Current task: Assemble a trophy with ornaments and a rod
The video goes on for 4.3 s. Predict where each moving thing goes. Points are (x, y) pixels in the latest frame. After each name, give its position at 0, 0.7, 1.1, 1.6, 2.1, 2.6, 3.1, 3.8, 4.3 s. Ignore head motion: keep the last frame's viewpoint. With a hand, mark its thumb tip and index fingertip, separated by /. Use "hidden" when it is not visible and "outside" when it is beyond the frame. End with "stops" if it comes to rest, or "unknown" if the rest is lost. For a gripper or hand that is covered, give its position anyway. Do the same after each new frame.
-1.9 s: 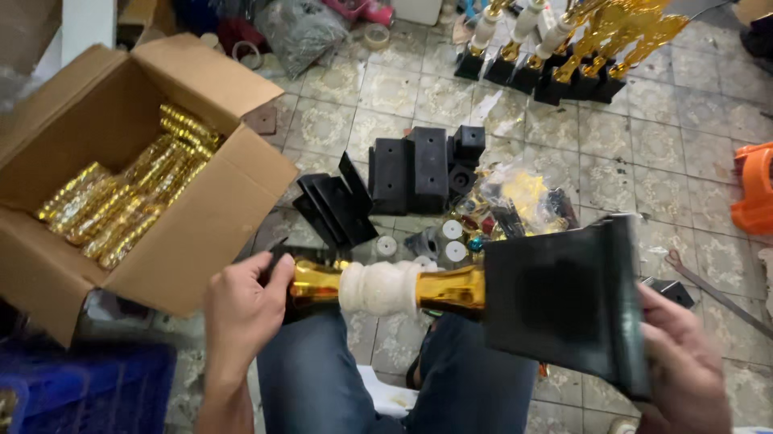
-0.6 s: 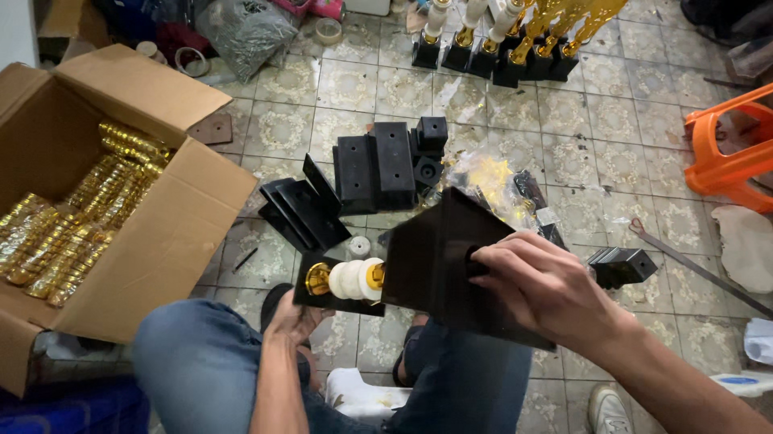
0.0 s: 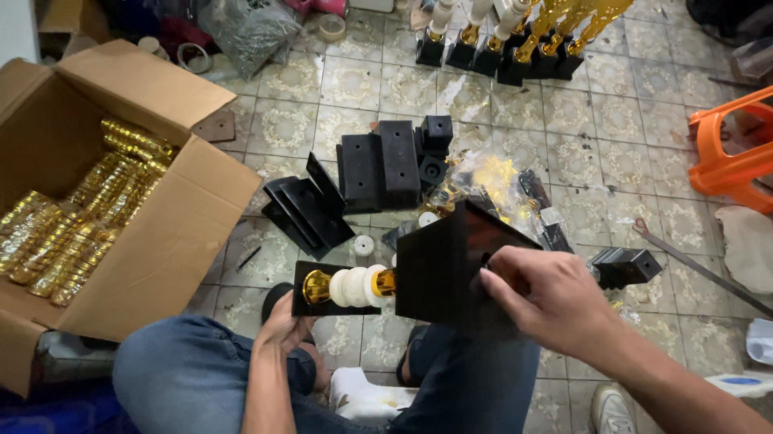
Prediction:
two-column trophy assembly with black base: (417, 280) (413, 279) (411, 277) (408, 266) (407, 254) (408, 251) stops
left hand: (313, 295)/(321, 291) (311, 296)/(323, 288) (309, 296)/(322, 288) (310, 284)/(321, 273) (312, 263)/(320, 250) (309, 262)/(319, 249) (307, 264)/(317, 252) (310, 269)/(316, 259) (322, 286)/(319, 263)
right hand: (487, 285)/(502, 296) (479, 287)/(483, 271) (471, 275)/(484, 282) (471, 270)/(474, 260) (459, 249)/(475, 263) (466, 254)/(472, 248) (470, 256)/(469, 249) (466, 251)/(469, 246) (458, 249)/(462, 233)

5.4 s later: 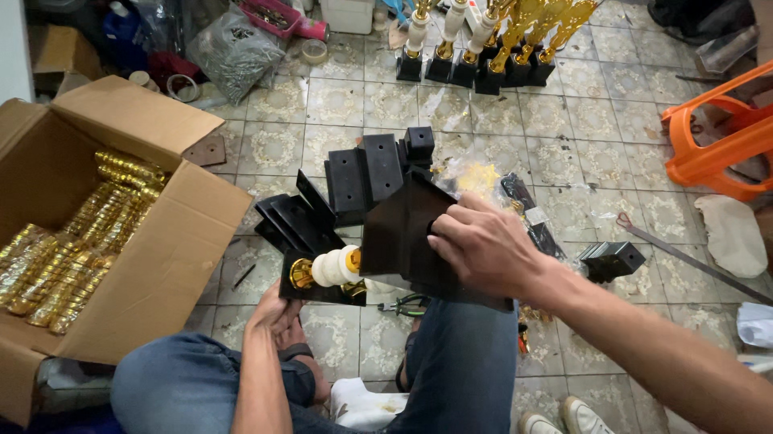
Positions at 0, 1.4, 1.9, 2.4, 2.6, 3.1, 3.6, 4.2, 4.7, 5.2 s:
right hand: (432, 250)/(445, 247) (442, 248)/(448, 244) (438, 249)/(449, 237) (437, 254)/(455, 261) (441, 261)/(444, 244) (435, 254)/(453, 257) (438, 252)/(458, 256) (450, 256)/(457, 246) (446, 261)/(442, 236) (447, 256)/(461, 247)

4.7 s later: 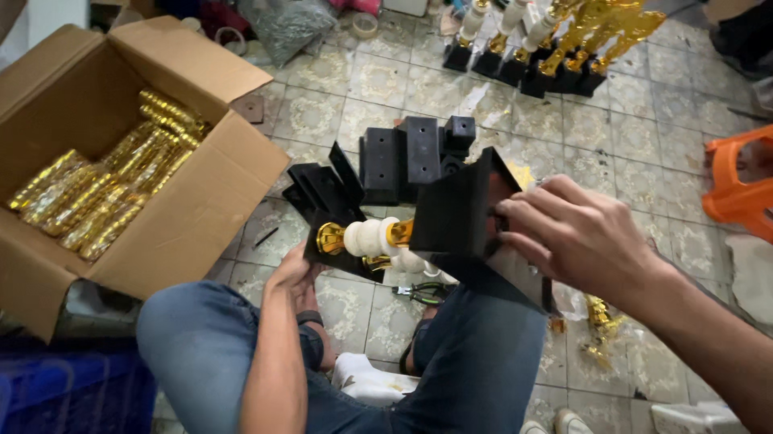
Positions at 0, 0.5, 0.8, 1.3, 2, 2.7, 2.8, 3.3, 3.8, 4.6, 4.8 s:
right hand: (501, 246)/(502, 219) (501, 241)/(515, 235) (500, 223)/(529, 252) (498, 223)/(510, 239) (495, 226)/(490, 216) (508, 226)/(526, 246) (501, 231)/(519, 242) (510, 235)/(528, 252) (515, 246)/(497, 222) (505, 229)/(524, 254) (513, 217)/(520, 247)

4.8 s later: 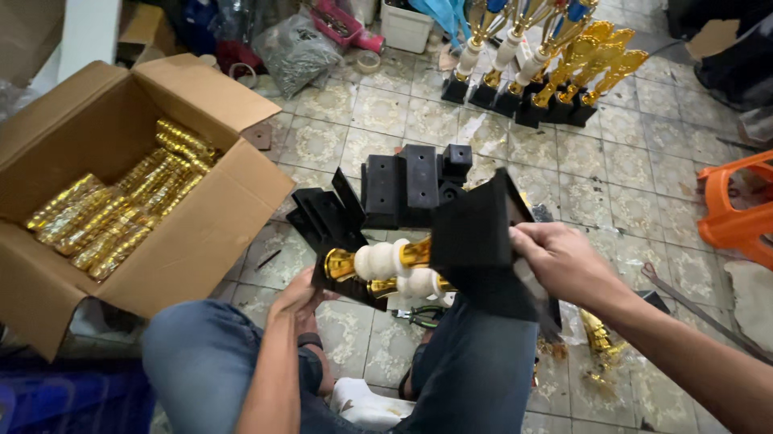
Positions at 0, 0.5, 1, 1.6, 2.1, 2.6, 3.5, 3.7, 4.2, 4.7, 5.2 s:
two-column trophy assembly with black base: (440, 256) (447, 252) (481, 190) (442, 222) (436, 221) (438, 226) (452, 228) (464, 235) (433, 305) (430, 332) (425, 267)
left hand: (337, 269)/(347, 264) (340, 262)/(331, 221) (489, 165)/(420, 55) (621, 290)/(565, 133) (380, 301)/(345, 240) (394, 293)/(375, 253) (411, 280)/(380, 210) (421, 285)/(396, 230) (340, 369)/(328, 298) (332, 394)/(369, 309) (331, 310)/(340, 246)
right hand: (505, 238)/(513, 267) (559, 237)/(558, 256) (549, 246)/(562, 184) (455, 296)/(470, 268) (441, 285)/(459, 254) (443, 294)/(454, 263) (497, 257)/(489, 188) (519, 296)/(498, 214) (519, 371)/(498, 259) (539, 398)/(484, 291) (506, 285)/(491, 272)

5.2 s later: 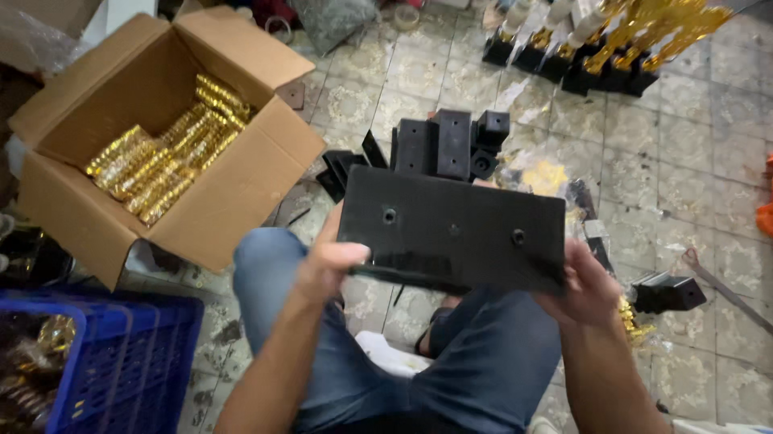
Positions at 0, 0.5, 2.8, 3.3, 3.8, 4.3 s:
two-column trophy assembly with black base: (452, 231) (386, 269) hidden hidden hidden (364, 252)
clear bag of black rods: (612, 290) (612, 290) (611, 263) (611, 270) stops
bag of blue and gold trophy parts: hidden hidden (500, 197) (509, 194) (532, 211) (550, 263)
left hand: (358, 265)/(370, 205) (360, 250)/(356, 257) unknown
right hand: (534, 255)/(519, 241) (427, 248)/(420, 262) (594, 259)/(608, 261) (535, 184)/(560, 181) (553, 206)/(562, 201) (576, 268)/(588, 264)

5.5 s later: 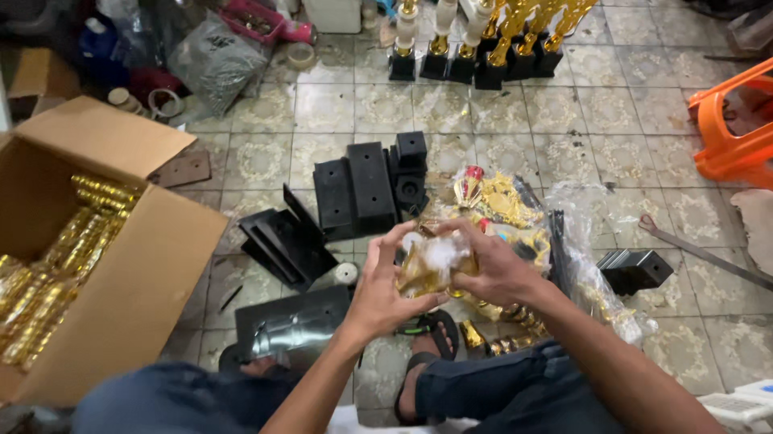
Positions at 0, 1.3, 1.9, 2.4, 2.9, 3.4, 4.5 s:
gold wing-shaped ornament: (429, 263) (497, 215) (408, 220) (304, 240) (308, 251) (291, 270) (284, 273)
small gold ornament: (423, 277) (506, 246) (461, 247) (399, 265) (375, 276) stops
clear plastic ornament wrapper: (435, 256) (493, 203) (422, 204) (325, 215) (331, 239) (313, 268) (106, 267)
left hand: (453, 305)/(415, 231) (408, 277)/(404, 255) (416, 237)/(415, 234) (305, 270)/(297, 258) (303, 280)/(298, 261) (281, 291)/(275, 275) (259, 315)/(235, 271)
right hand: (450, 282)/(435, 237) (504, 259)/(492, 234) (451, 241)/(446, 202) (404, 271)/(409, 271) (364, 249)/(367, 240) (354, 274)/(370, 275) (313, 260)/(320, 260)

